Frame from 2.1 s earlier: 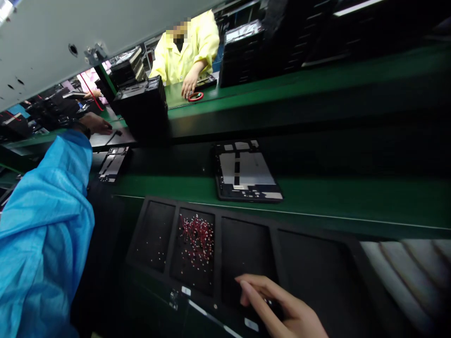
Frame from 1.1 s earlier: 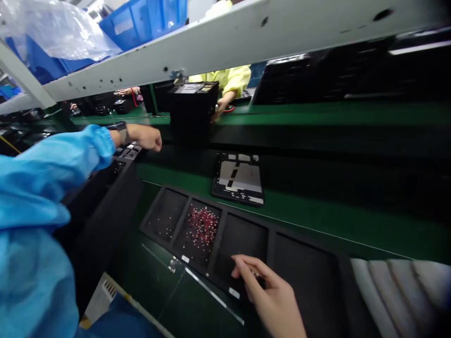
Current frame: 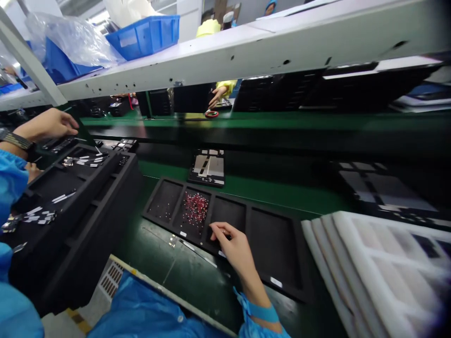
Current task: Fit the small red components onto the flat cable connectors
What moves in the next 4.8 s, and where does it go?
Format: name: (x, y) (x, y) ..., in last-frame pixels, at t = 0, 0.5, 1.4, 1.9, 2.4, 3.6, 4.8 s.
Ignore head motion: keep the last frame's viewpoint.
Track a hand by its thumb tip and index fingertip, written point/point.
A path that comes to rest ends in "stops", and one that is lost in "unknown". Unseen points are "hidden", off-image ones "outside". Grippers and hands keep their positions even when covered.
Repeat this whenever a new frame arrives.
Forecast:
black flat cable with small circuit board: (89, 139) (227, 160) (200, 160) (204, 162) (186, 162) (149, 178) (149, 178)
left hand: (78, 135)/(77, 134) (214, 139)/(213, 137) (199, 156)/(194, 159) (193, 171)/(189, 167) (182, 168)/(180, 165) (174, 243)/(173, 243) (175, 243)/(172, 244)
right hand: (210, 223)/(209, 230) (215, 221)/(212, 226) (215, 222)/(212, 226) (216, 222)/(213, 226) (215, 222)/(212, 226) (199, 227)/(199, 227) (215, 222)/(214, 225)

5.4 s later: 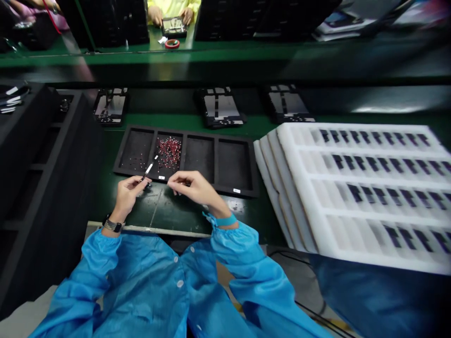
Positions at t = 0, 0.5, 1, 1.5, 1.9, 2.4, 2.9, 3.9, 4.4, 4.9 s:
black flat cable with small circuit board: (149, 169) (151, 165) (164, 206) (162, 208) (162, 210) (150, 210) (123, 190) (121, 184) (112, 177) (129, 158)
small red component: hidden hidden hidden hidden hidden hidden hidden hidden (159, 164) (159, 173)
left hand: (149, 181)/(147, 184) (156, 176)/(148, 175) (161, 192)/(163, 192) (165, 193)/(164, 193) (166, 196)/(164, 192) (145, 195)/(146, 190) (110, 193)/(108, 190) (111, 189)/(109, 187) (104, 187)/(102, 179) (125, 167)/(120, 164)
right hand: (167, 183)/(170, 187) (170, 180)/(172, 184) (166, 197)/(169, 199) (164, 200)/(167, 201) (165, 201)/(166, 202) (168, 176)/(168, 177) (158, 163)/(158, 165) (154, 164)/(154, 162) (160, 159)/(162, 161) (162, 169)/(163, 169)

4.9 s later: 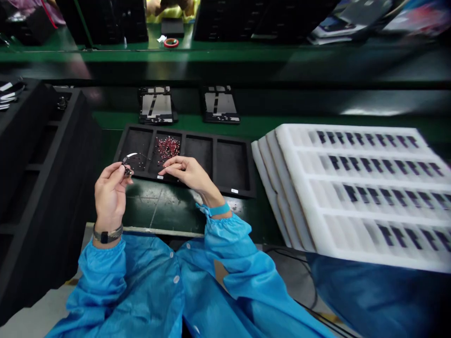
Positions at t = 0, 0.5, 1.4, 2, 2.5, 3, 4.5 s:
black flat cable with small circuit board: (130, 158) (160, 156) (163, 159) (133, 87) (119, 105) (102, 90) (102, 90)
left hand: (125, 167)/(120, 164) (157, 162)/(150, 161) (163, 164)/(154, 165) (127, 97)/(131, 95) (121, 100)/(124, 98) outside outside
right hand: (163, 170)/(164, 169) (160, 173)/(161, 176) (163, 174)/(164, 175) (182, 152)/(180, 158) (178, 157)/(178, 162) (175, 159)/(175, 164) (175, 158)/(175, 165)

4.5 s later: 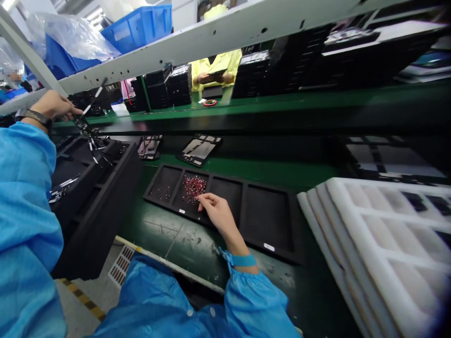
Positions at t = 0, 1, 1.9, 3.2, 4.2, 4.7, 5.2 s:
black flat cable with small circuit board: (88, 109) (101, 133) (180, 146) hidden hidden hidden hidden
black flat cable with small circuit board: hidden hidden hidden hidden hidden (86, 149) (67, 133)
left hand: (86, 114)/(77, 113) (122, 109)/(104, 111) (183, 152)/(179, 150) unknown

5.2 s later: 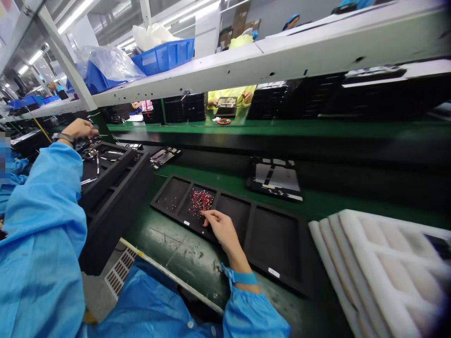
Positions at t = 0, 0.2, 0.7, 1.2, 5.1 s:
black flat cable with small circuit board: (93, 137) (94, 129) (234, 150) (263, 163) (165, 180)
left hand: (105, 130)/(94, 133) (108, 119)/(94, 124) (235, 143)/(233, 136) (257, 152)/(258, 148) unknown
right hand: (202, 211)/(202, 217) (202, 211)/(202, 217) (205, 210)/(203, 214) (205, 212)/(203, 212) (243, 223)/(256, 220)

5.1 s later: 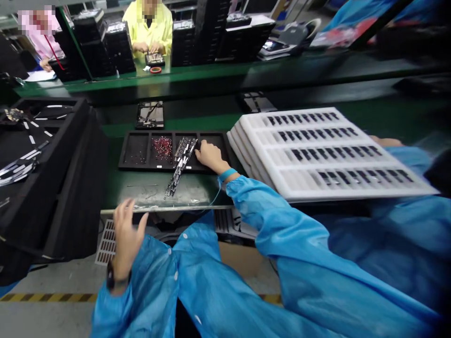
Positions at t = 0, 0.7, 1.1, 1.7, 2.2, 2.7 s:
thin black tweezers: hidden (155, 192) (141, 193) (148, 166) (156, 185) (156, 177)
right hand: (196, 150)/(202, 146) (156, 190)/(156, 188) (153, 193)/(155, 197) (161, 176)/(160, 175) (163, 190)/(165, 185) (162, 185)/(164, 188)

